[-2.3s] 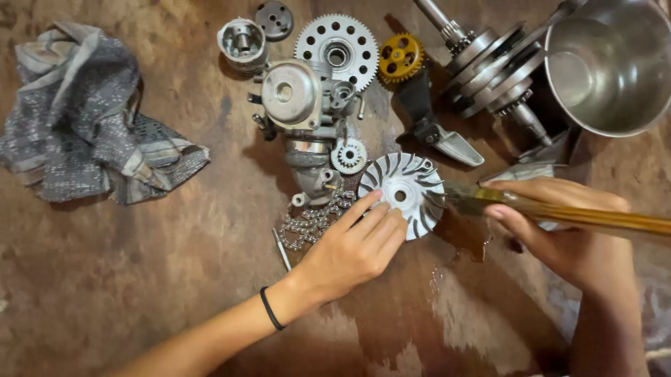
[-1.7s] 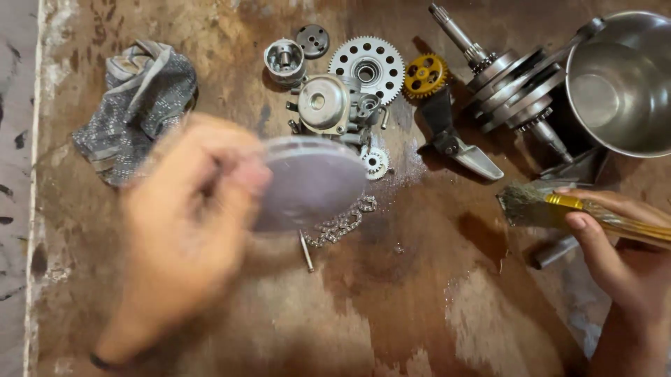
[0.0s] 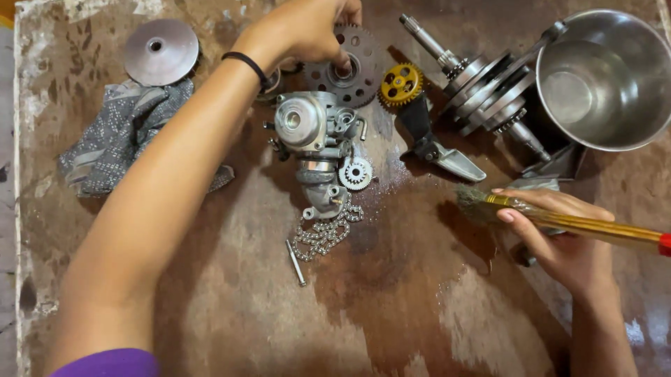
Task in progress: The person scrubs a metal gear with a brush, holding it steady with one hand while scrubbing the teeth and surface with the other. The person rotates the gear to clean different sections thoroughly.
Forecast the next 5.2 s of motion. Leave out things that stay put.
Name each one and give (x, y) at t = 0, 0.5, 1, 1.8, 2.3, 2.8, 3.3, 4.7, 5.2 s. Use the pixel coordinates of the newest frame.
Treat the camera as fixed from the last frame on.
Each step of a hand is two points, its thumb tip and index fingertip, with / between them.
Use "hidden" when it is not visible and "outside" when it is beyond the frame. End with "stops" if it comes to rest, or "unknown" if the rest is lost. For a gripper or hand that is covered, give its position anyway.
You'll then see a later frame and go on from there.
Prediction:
large silver gear with holes: (343, 66) (384, 42) (396, 259) (394, 249) (399, 245) (399, 245) (401, 244) (402, 247) (409, 240)
yellow paintbrush with red tip: (566, 222) (591, 216) (662, 98) (619, 105) (472, 223) (482, 215) (479, 264) (452, 247) (440, 306)
left hand: (343, 69)/(349, 35) (330, 94)/(327, 60) (396, 268)/(398, 269) (386, 280)/(395, 253) (396, 283)/(398, 262) (400, 279)/(398, 262) (400, 275)/(397, 262) (400, 332)/(399, 289) (416, 352)/(403, 294)
right hand: (503, 211)/(506, 190) (540, 206)/(542, 189) outside/(644, 72) (637, 103)/(619, 107) (425, 232)/(425, 211) (437, 221)/(439, 209) (438, 243)/(441, 230) (396, 254)/(378, 233) (400, 288)/(391, 267)

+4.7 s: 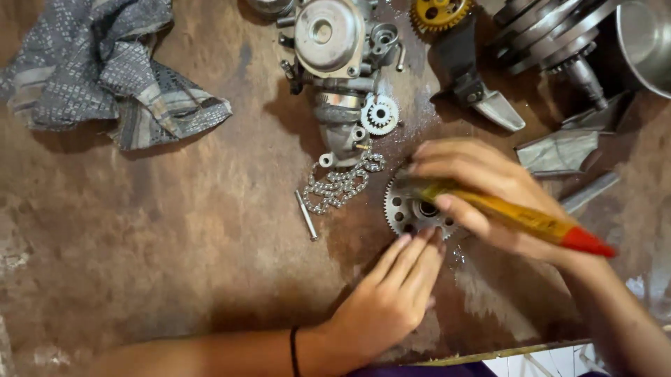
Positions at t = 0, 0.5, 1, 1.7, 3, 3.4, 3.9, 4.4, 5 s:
large silver gear with holes: (424, 206) (426, 198) (425, 201) (427, 203) (429, 200) (429, 197) (436, 192) (431, 201) (433, 196)
yellow paintbrush with red tip: (503, 213) (478, 274) (482, 259) (499, 207) (502, 207) (491, 245) (486, 269) (486, 262) (495, 243)
left hand: (420, 294)/(423, 252) (429, 311)/(420, 255) (431, 309)/(422, 247) (429, 305)/(425, 249) (427, 298)/(423, 244) (426, 296)/(421, 249) (424, 293)/(421, 252) (428, 290)/(424, 243) (430, 289)/(424, 252)
right hand: (432, 216)/(411, 193) (432, 254)/(420, 230) (447, 234)/(431, 218) (454, 217)/(446, 193) (464, 210)/(457, 197) (456, 239)/(439, 224) (451, 250)/(436, 230) (446, 240)/(436, 220) (445, 238)/(438, 225)

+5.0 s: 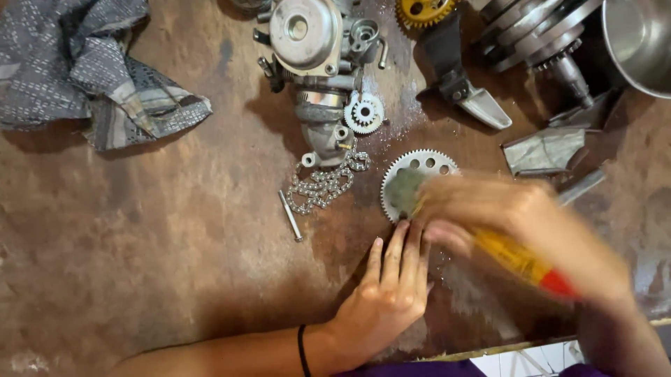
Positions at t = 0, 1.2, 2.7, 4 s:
yellow paintbrush with red tip: (482, 236) (484, 233) (503, 214) (465, 273)
left hand: (419, 282)/(413, 246) (416, 286)/(415, 246) (412, 277)/(418, 238) (421, 294)/(413, 271)
right hand: (433, 231)/(427, 218) (444, 214)/(434, 194) (451, 208)/(447, 191) (432, 248)/(414, 227)

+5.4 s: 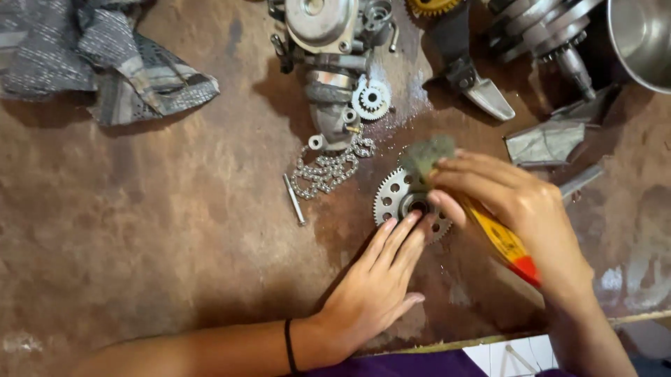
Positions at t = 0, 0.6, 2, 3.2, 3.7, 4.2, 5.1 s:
large silver gear with holes: (415, 204) (423, 166) (414, 173) (378, 196) (408, 161) (409, 166) (404, 160)
yellow paintbrush with red tip: (477, 214) (470, 215) (480, 195) (469, 268) (493, 249) (517, 234) (507, 233)
left hand: (423, 301)/(418, 230) (432, 274)/(420, 194) (418, 271)/(390, 196) (375, 221)/(383, 182) (386, 187)/(393, 168) (392, 189)/(396, 176) (385, 184)/(396, 169)
right hand: (436, 211)/(433, 185) (438, 199)/(431, 174) (434, 194)/(423, 176) (438, 261)/(425, 234) (445, 246)/(441, 227) (461, 236)/(458, 216) (462, 220)/(460, 202)

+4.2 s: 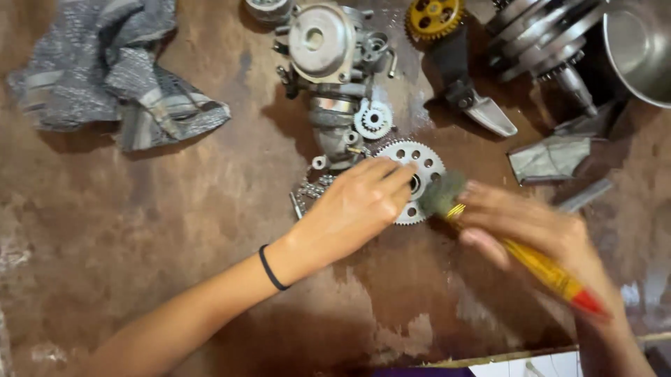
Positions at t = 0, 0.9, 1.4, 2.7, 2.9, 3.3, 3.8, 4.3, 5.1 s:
yellow paintbrush with red tip: (514, 249) (506, 247) (521, 219) hidden hidden (496, 251) (489, 255) (511, 229) (470, 228)
left hand: (389, 205)/(393, 192) (383, 200)/(394, 185) (381, 204)/(398, 187) (377, 202)/(397, 184) (375, 203)/(396, 186) (377, 200)/(396, 183) (381, 197)/(391, 185) (378, 205)/(405, 178) (389, 266)/(380, 204)
right hand: (459, 250)/(455, 231) (462, 234)/(459, 216) (468, 230)/(463, 208) unknown

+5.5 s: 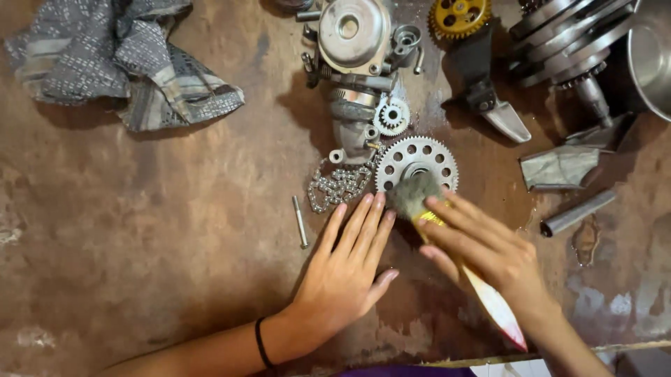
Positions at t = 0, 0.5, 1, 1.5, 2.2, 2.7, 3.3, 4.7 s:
large silver gear with holes: (416, 178) (425, 158) (418, 170) (418, 168) (420, 171) (425, 169) (428, 174) (430, 176)
yellow paintbrush with red tip: (459, 264) (464, 238) (517, 228) (523, 242) (497, 272) (526, 239) (501, 265) (469, 290)
left hand: (393, 274)/(385, 208) (392, 269)/(385, 207) (393, 271)/(399, 210) (392, 270)/(399, 210) (394, 273)/(400, 211) (397, 272)/(403, 230) (432, 148)/(434, 147) (438, 141)/(457, 123)
right hand: (432, 232)/(432, 205) (437, 228)/(432, 200) (469, 227)/(470, 204) (476, 244)/(470, 222) (459, 245)/(454, 224) (475, 228)/(474, 209) (456, 250)/(455, 227) (445, 266)/(444, 248)

